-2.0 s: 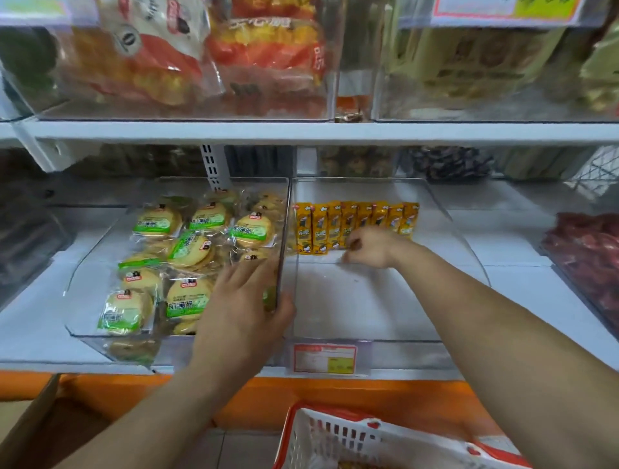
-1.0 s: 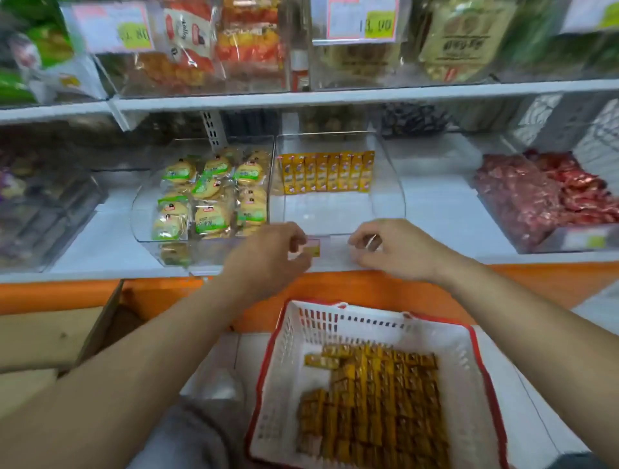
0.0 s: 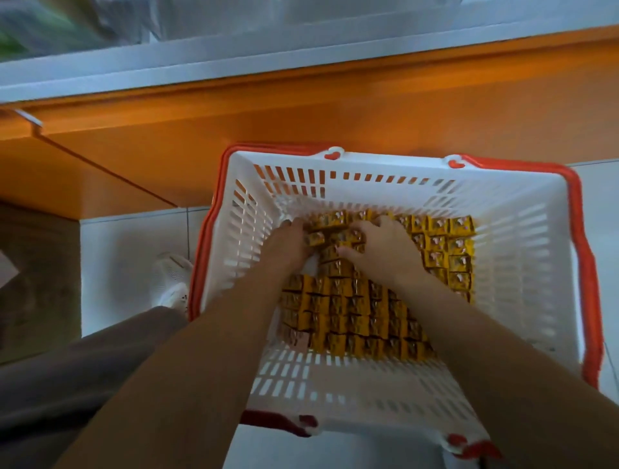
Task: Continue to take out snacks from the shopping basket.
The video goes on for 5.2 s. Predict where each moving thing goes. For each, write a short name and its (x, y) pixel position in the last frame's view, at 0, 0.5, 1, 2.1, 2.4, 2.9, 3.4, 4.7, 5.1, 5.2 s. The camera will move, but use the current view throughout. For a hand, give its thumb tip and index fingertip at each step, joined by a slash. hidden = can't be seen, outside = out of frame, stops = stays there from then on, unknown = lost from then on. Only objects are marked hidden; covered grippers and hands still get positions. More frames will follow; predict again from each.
yellow snack packet: hidden hidden hidden (351, 249) (395, 260) hidden outside hidden hidden hidden
yellow snack packet: hidden hidden hidden (349, 230) (387, 230) hidden outside hidden hidden hidden
yellow snack packet: hidden (328, 244) (326, 244) (325, 247) (349, 242) hidden (510, 170) hidden hidden hidden
yellow snack packet: hidden hidden (302, 236) (314, 220) (328, 199) hidden hidden hidden hidden hidden
left hand: (319, 247)/(306, 227) (352, 264)/(334, 239) (331, 239)/(321, 232) (337, 215)/(325, 213) (372, 209)/(360, 211) unknown
right hand: (338, 245)/(353, 223) (345, 266)/(348, 227) (345, 259)/(349, 226) (357, 235)/(349, 216) (405, 238)/(385, 222) unknown

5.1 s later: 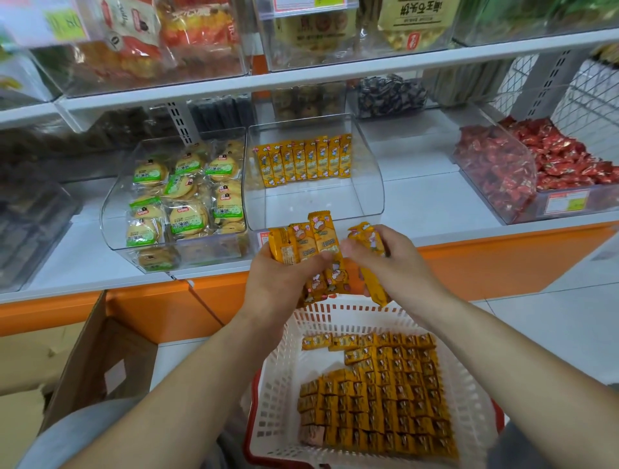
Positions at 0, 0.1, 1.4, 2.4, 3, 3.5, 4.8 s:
yellow snack packet: (371, 263) (367, 260) (266, 172) stops
yellow snack packet: (329, 251) (323, 249) (235, 203) (357, 198) (316, 182) (284, 169) (273, 170)
yellow snack packet: (307, 259) (302, 258) (218, 206) (297, 216) (286, 214) (247, 209) (329, 234)
yellow snack packet: (283, 254) (278, 252) (197, 201) (273, 207) (262, 208) (224, 205) (297, 229)
left hand: (331, 252)/(318, 245) (326, 250)/(312, 243) (234, 204)/(215, 194) (313, 205)/(305, 204) (289, 207)/(286, 202) (247, 203)/(243, 198) (318, 227)/(322, 216)
right hand: (343, 236)/(345, 242) (360, 222)/(346, 237) (263, 164)/(272, 156) (363, 201)/(370, 191) (309, 180)/(312, 151) (285, 165)/(285, 150) (327, 217)/(333, 202)

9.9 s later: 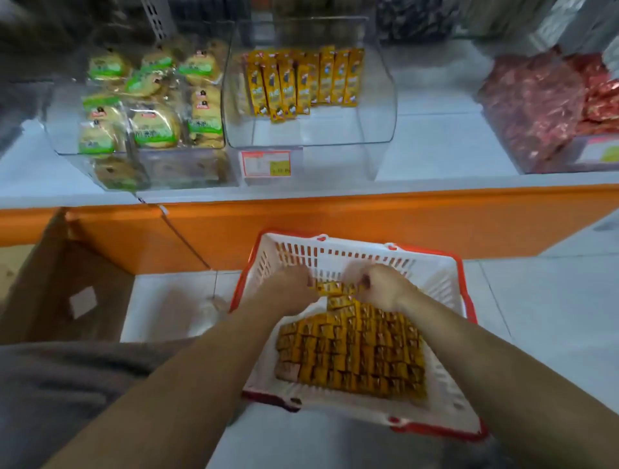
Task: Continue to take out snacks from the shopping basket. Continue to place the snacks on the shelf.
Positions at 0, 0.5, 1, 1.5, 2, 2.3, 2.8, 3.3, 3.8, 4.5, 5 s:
yellow snack packet: hidden hidden hidden hidden (321, 312) (334, 294) (397, 232) (399, 207) (390, 206) (386, 182) (372, 85)
yellow snack packet: hidden hidden hidden hidden (314, 321) (326, 308) (359, 238) (365, 203) (361, 196) (340, 164) (253, 113)
yellow snack packet: hidden hidden (313, 321) (307, 316) (301, 312) (310, 301) (333, 252) (330, 168) (333, 180) (309, 141) (226, 88)
yellow snack packet: hidden hidden hidden hidden hidden hidden hidden hidden (319, 175) (294, 138) (209, 82)
left hand: (316, 292)/(310, 286) (317, 334)/(300, 321) (310, 327)/(305, 324) (307, 314)/(309, 310) (307, 325)/(302, 315) (316, 303)/(309, 298) (363, 216)/(340, 212) (370, 172)/(335, 165) (374, 152)/(354, 172) (356, 134)/(335, 138) (270, 81)/(244, 72)
right hand: (360, 293)/(357, 291) (326, 320)/(325, 308) (318, 333)/(320, 320) (316, 313)/(318, 307) (317, 321)/(314, 297) (326, 303)/(326, 275) (383, 207)/(367, 202) (401, 166)/(368, 178) (400, 162)/(360, 182) (378, 163)/(375, 147) (367, 83)/(400, 52)

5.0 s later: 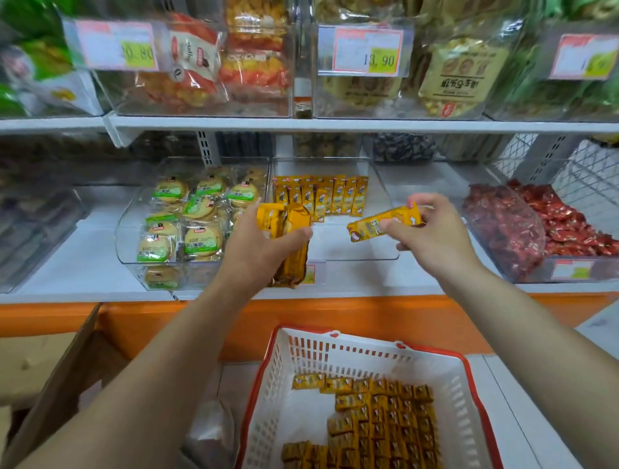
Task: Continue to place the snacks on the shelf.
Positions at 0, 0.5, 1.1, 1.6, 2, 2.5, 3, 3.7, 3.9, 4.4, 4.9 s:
yellow snack packet: (385, 223) (337, 194) (332, 201) stops
yellow snack packet: (296, 244) (291, 243) (286, 252) (338, 259) (366, 269) (384, 227) (360, 198) (348, 208) stops
yellow snack packet: (278, 226) (268, 218) (263, 228) (317, 246) (342, 269) (318, 255) (288, 241) (285, 253) (292, 252) (339, 256) (370, 242)
yellow snack packet: (265, 222) (257, 213) (251, 222) (304, 240) (320, 259) (297, 239) (263, 224) (263, 234) (267, 237) (314, 256) (310, 257)
left hand: (312, 224)/(291, 214) (296, 219)/(275, 204) (288, 222)/(267, 215) (347, 233)/(346, 233) (354, 259)/(347, 242) (327, 235)/(319, 222) (292, 218)/(285, 208) (289, 233)/(279, 221) (293, 227)/(284, 221) (340, 248)/(341, 241) (336, 252)/(333, 236)
right hand: (381, 222)/(404, 202) (343, 186)/(336, 171) (339, 199)/(344, 191) (323, 267)/(341, 222) (372, 273)/(364, 243) (382, 237)/(387, 203) (359, 198)/(355, 181) (345, 200)/(341, 182) (338, 202)/(340, 189) (331, 274)/(343, 232) (380, 241)/(386, 213)

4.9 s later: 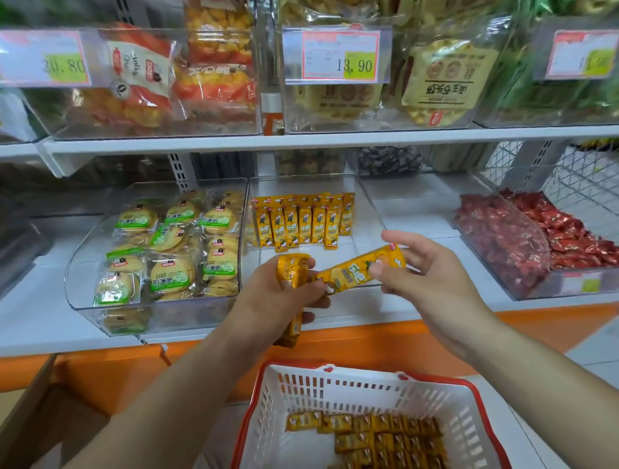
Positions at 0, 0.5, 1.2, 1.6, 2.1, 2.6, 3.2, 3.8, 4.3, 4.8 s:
yellow snack packet: (361, 270) (356, 219) (344, 218) (348, 223) stops
yellow snack packet: (292, 293) (278, 269) (285, 261) (340, 276) (379, 273) (349, 271) (378, 249) (368, 226) (339, 213) (337, 222)
left hand: (321, 285)/(317, 266) (305, 262)/(293, 255) (297, 260)/(281, 233) (362, 285)/(343, 255) (364, 272)/(362, 264) (353, 247)/(335, 234) (360, 216)/(362, 225) (337, 233)/(328, 202) (327, 228)/(322, 202) (325, 228)/(319, 203)
right hand: (371, 270)/(376, 237) (358, 216)/(355, 197) (338, 204)/(338, 190) (342, 251)/(335, 232) (397, 278)/(394, 248) (366, 279)/(365, 282) (380, 249)/(397, 218) (367, 232)/(378, 207) (344, 213)/(339, 193) (339, 219)/(341, 204)

